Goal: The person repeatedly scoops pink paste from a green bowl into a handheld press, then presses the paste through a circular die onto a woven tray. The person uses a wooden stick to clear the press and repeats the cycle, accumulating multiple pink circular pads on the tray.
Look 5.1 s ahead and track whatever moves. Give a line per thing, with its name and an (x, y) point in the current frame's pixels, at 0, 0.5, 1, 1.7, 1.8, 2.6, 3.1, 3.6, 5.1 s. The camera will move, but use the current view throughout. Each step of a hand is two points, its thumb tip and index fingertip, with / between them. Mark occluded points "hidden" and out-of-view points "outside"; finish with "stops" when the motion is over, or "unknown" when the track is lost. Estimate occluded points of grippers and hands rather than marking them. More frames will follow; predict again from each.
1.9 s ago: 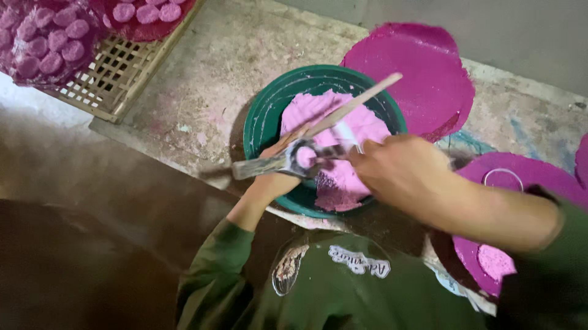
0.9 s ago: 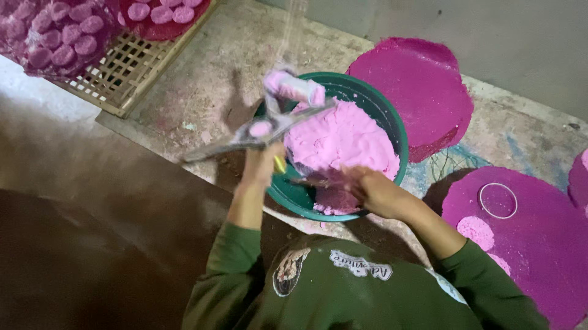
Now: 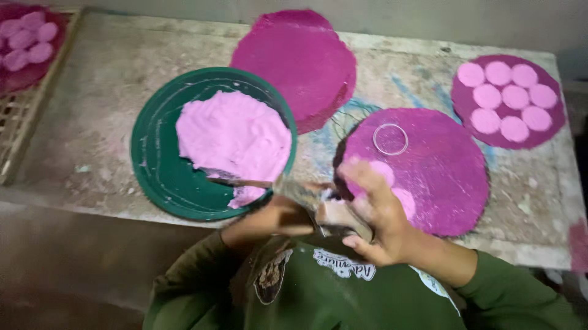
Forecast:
wooden hand press with brass barrel: (329, 209) (484, 198) (497, 215) (495, 228) (487, 222) (399, 179) (408, 181) (389, 180) (501, 202)
white ring mold: (390, 139) (390, 139) (390, 139) (378, 192) (379, 193) (377, 197) (377, 197) (377, 197) (377, 166)
left hand: (324, 230)/(341, 200) (364, 140)/(345, 119) (361, 203)/(354, 194) (366, 213)/(368, 211) (366, 211)/(368, 200) (333, 132)/(341, 133) (352, 134)/(355, 138) (337, 130)/(342, 135) (370, 189)/(374, 140)
right hand: (346, 237)/(363, 186) (460, 258)/(469, 228) (471, 266)/(471, 234) (470, 275)/(466, 240) (470, 271)/(464, 237) (426, 194)/(427, 224) (431, 195)/(434, 212) (413, 197)/(420, 226) (529, 248)/(488, 218)

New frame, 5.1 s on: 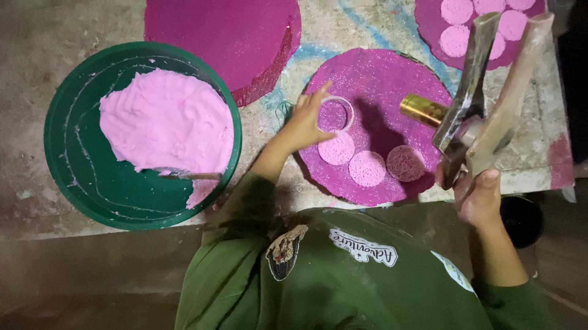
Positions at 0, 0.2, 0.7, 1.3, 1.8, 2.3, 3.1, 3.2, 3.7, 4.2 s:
wooden hand press with brass barrel: (469, 130) (461, 130) (364, 99) (353, 90) (336, 86) (351, 79) (388, 55) (402, 63) (468, 110) (473, 115)
white ring mold: (334, 115) (334, 109) (334, 108) (334, 108) (334, 108) (334, 108) (334, 108) (334, 108) (334, 107) (359, 68)
left hand: (335, 140)/(329, 83) (335, 120)/(326, 76) (269, 43)/(300, 51) (273, 53)/(291, 69) (254, 39)/(276, 56) (269, 30)/(289, 44) (319, 105)/(315, 75) (318, 115)/(323, 85) (339, 122)/(317, 79) (367, 90)/(352, 22)
right hand: (497, 178)/(457, 149) (489, 174)/(447, 151) (396, 103)/(400, 136) (375, 93)/(389, 112) (357, 91)/(370, 109) (370, 84)/(377, 95) (411, 76)/(397, 96) (425, 88)/(405, 111) (478, 146)/(441, 146) (478, 154)/(444, 149)

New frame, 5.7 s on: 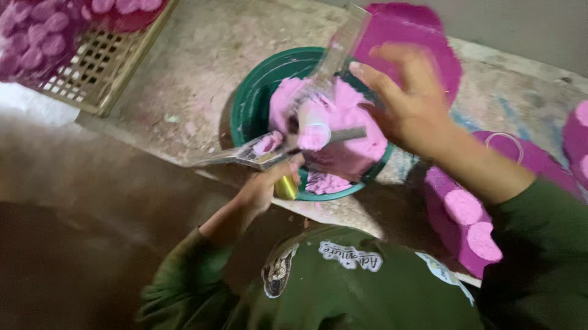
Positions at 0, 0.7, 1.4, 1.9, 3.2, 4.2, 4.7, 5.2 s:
wooden hand press with brass barrel: (287, 147) (266, 149) (272, 150) (303, 159) (287, 143) (253, 114) (241, 98) (352, 165)
wooden-handled spatula: hidden (323, 158) (358, 189) (317, 153) (306, 139) (296, 136) (311, 149) (322, 163)
left hand: (287, 168)/(298, 167) (285, 146)/(265, 126) (292, 151)/(270, 124) (318, 164)/(317, 142) (299, 151)/(290, 120) (275, 115)/(256, 90) (259, 110)/(246, 100) (348, 198)/(358, 171)
right hand: (373, 109)/(362, 81) (365, 154)/(351, 148) (387, 197)/(370, 185) (337, 162)/(331, 150) (341, 150)/(331, 138) (320, 153)/(307, 134) (327, 160)/(312, 144) (437, 122)/(440, 64)

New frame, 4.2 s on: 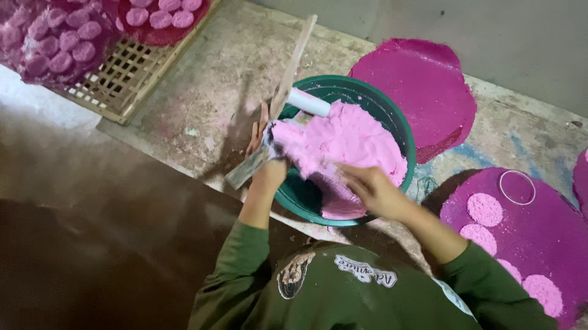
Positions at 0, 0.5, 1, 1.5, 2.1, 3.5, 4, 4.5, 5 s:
wooden hand press with brass barrel: (278, 138) (265, 121) (381, 196) (447, 273) outside outside (522, 303) (495, 253) (509, 255)
wooden-handled spatula: (323, 163) (334, 176) (346, 192) (358, 208) stops
white ring mold: (517, 187) (517, 187) (517, 187) (517, 187) (517, 187) (457, 256) (468, 260) stops
woven tray with magenta mesh: (519, 243) (519, 243) (519, 243) (519, 243) (499, 255) (533, 266) stops
left hand: (300, 140)/(283, 115) (281, 133)/(269, 122) (370, 229)/(380, 201) (449, 285)/(465, 256) (487, 184)/(477, 158) (440, 277)/(457, 229) (483, 217)/(530, 207) (432, 180)/(442, 183) (449, 178)/(456, 184)
right hand: (344, 181)/(331, 161) (348, 187)/(333, 170) (480, 166)/(480, 110) (468, 299)/(489, 274) outside outside outside (526, 282)/(516, 317) (535, 278)/(532, 307)

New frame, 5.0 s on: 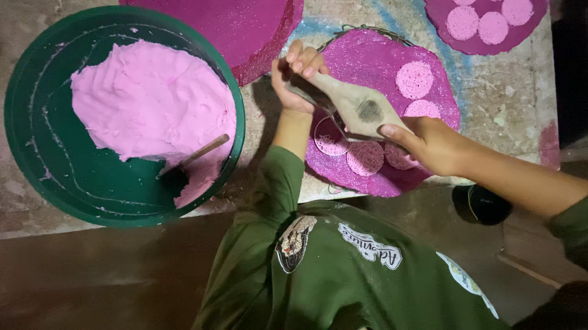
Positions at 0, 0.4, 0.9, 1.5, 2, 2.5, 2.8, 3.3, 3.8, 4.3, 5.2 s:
wooden hand press with brass barrel: (361, 114) (339, 120) (351, 111) (393, 102) (471, 125) (461, 122) (450, 121) (364, 118) (334, 95) (343, 86) (345, 80)
white ring mold: (333, 137) (333, 137) (333, 137) (331, 135) (325, 107) (329, 90) (330, 107) (332, 115) stops
left hand: (278, 60)/(289, 63) (260, 63)/(269, 67) (276, 56)/(284, 58) (324, 148)/(320, 96) (324, 131)/(317, 73) (316, 122)/(321, 106) (321, 129)/(324, 126) (286, 52)/(332, 43) (238, 44)/(263, 60) (258, 37)/(277, 54) (258, 31)/(279, 44)
right hand: (384, 127)/(398, 149) (365, 132)/(376, 158) (377, 123)/(386, 142) (438, 151)/(401, 141) (498, 176)/(462, 133) (493, 169)/(450, 138) (480, 167)/(440, 136) (404, 128)/(391, 158) (359, 101)/(371, 125) (365, 95)/(379, 97) (367, 87)/(378, 102)

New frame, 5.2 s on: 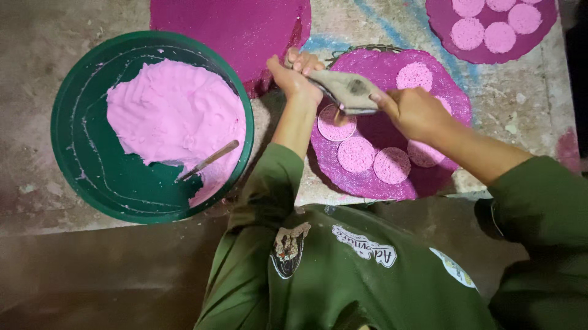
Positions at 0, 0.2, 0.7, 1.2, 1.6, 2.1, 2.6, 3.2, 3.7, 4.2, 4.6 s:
wooden hand press with brass barrel: (352, 92) (345, 85) (380, 72) (461, 121) (502, 153) (499, 167) (340, 244) (142, 191) (114, 161) (125, 170) (121, 168)
wooden-handled spatula: (209, 161) (209, 161) (209, 161) (209, 161) (209, 161) (209, 161) (209, 161) (209, 161) (184, 153) (195, 140) (210, 138)
white ring mold: (336, 123) (336, 123) (336, 123) (336, 123) (342, 112) (396, 130) (392, 110) (392, 110) hidden hidden hidden
left hand: (271, 49)/(290, 60) (270, 40)/(290, 49) (314, 122)/(318, 97) (325, 140)/(331, 92) (330, 134)/(336, 79) (388, 151)/(417, 93) (340, 250)/(347, 228) (141, 222)/(163, 197) (137, 155)/(125, 147) (141, 154)/(122, 144) (139, 153)/(111, 141)
right hand: (373, 97)/(385, 112) (372, 91)/(381, 102) (403, 87)/(395, 108) (476, 151)/(443, 162) (513, 188)/(476, 173) (491, 210)/(467, 203) (413, 271)/(418, 210) (252, 131)/(253, 120) (221, 138)/(204, 126) (229, 137)/(220, 125) (248, 135)/(254, 136)

